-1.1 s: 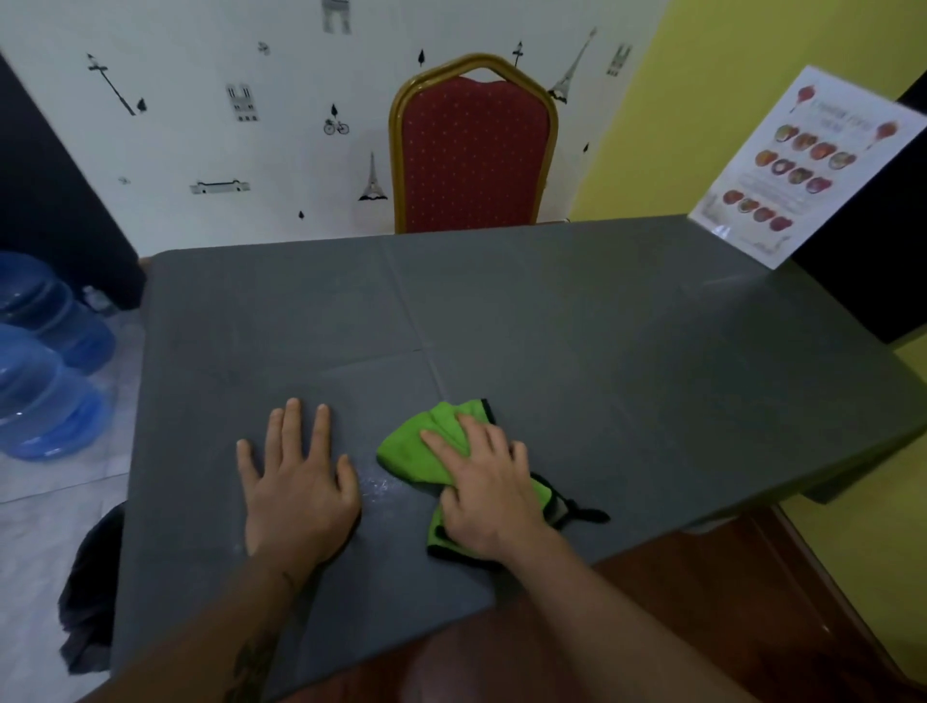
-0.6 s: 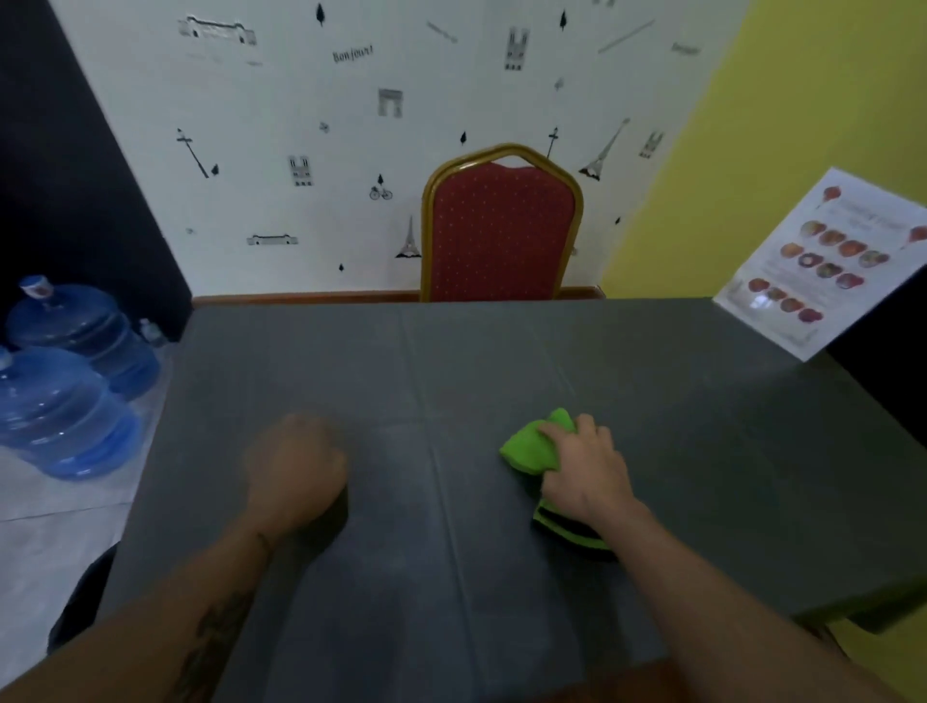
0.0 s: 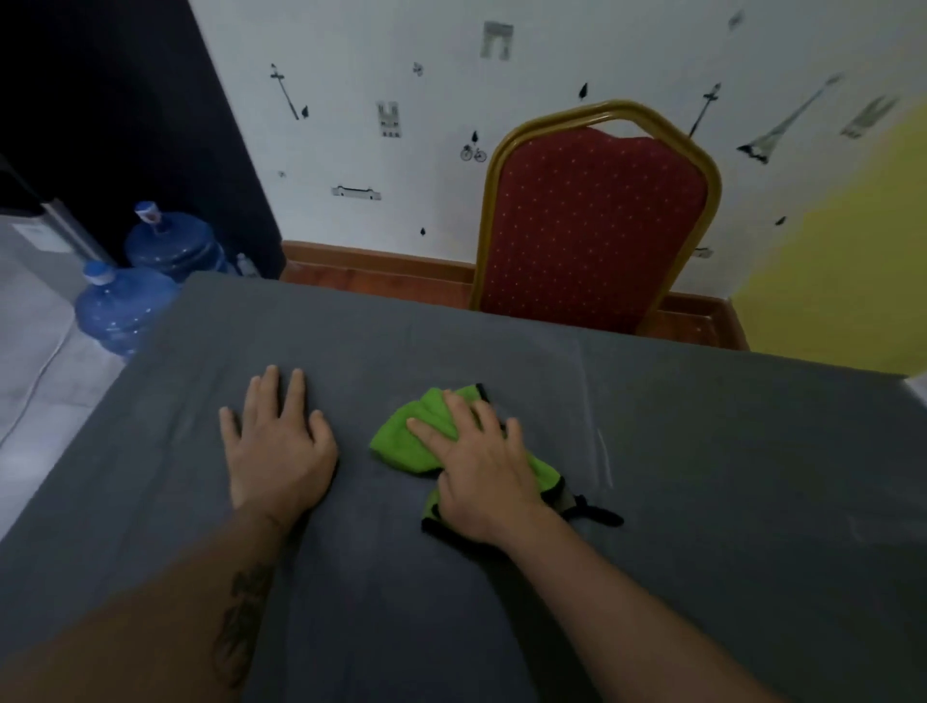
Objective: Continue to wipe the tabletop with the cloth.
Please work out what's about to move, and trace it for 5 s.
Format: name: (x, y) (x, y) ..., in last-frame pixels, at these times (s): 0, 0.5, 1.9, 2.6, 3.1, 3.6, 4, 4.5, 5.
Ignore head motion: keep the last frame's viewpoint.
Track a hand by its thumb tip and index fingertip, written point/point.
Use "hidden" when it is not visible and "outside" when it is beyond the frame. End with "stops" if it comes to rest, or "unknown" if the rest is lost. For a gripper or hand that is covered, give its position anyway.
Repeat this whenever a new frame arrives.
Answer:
green cloth with black trim: (461, 461) (569, 389) outside outside (870, 662) (714, 502) (835, 442) (749, 394) (894, 519)
left hand: (315, 414)/(295, 375) (316, 415)/(294, 377) (493, 520)/(471, 457) (500, 526)/(474, 461) (541, 481)/(519, 442) (565, 427)/(536, 389) stops
right hand: (447, 476)/(417, 414) (558, 375)/(558, 336) outside/(797, 651) outside/(739, 700) (869, 673)/(845, 583) (705, 513)/(673, 443) (810, 426)/(807, 378) (736, 393)/(713, 344) (879, 500)/(872, 449)

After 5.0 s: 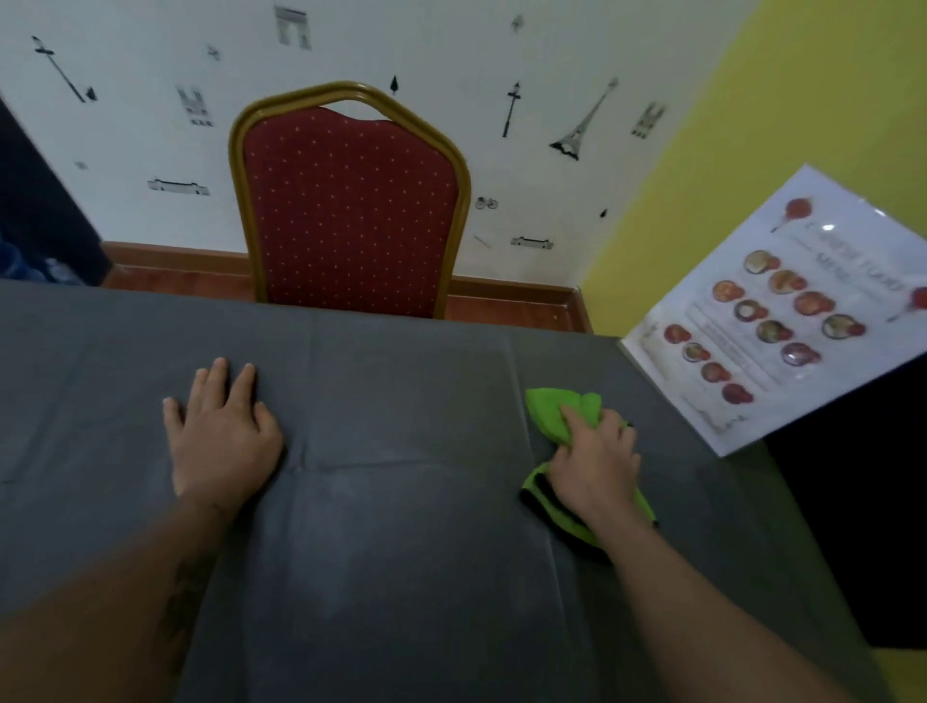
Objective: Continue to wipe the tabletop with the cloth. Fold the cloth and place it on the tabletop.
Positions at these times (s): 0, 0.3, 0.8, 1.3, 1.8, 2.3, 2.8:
green cloth with black trim: (579, 464) (520, 582) outside (664, 672) outside outside outside
left hand: (259, 405)/(245, 370) (345, 456)/(352, 421) (377, 505)/(374, 449) (380, 507)/(374, 449) (538, 578)/(535, 531) outside/(679, 690) (619, 645)/(614, 605)
right hand: (566, 448)/(569, 403) (501, 590)/(491, 518) outside (639, 656)/(649, 581) outside/(785, 645) (807, 694)/(810, 691) outside/(721, 625)

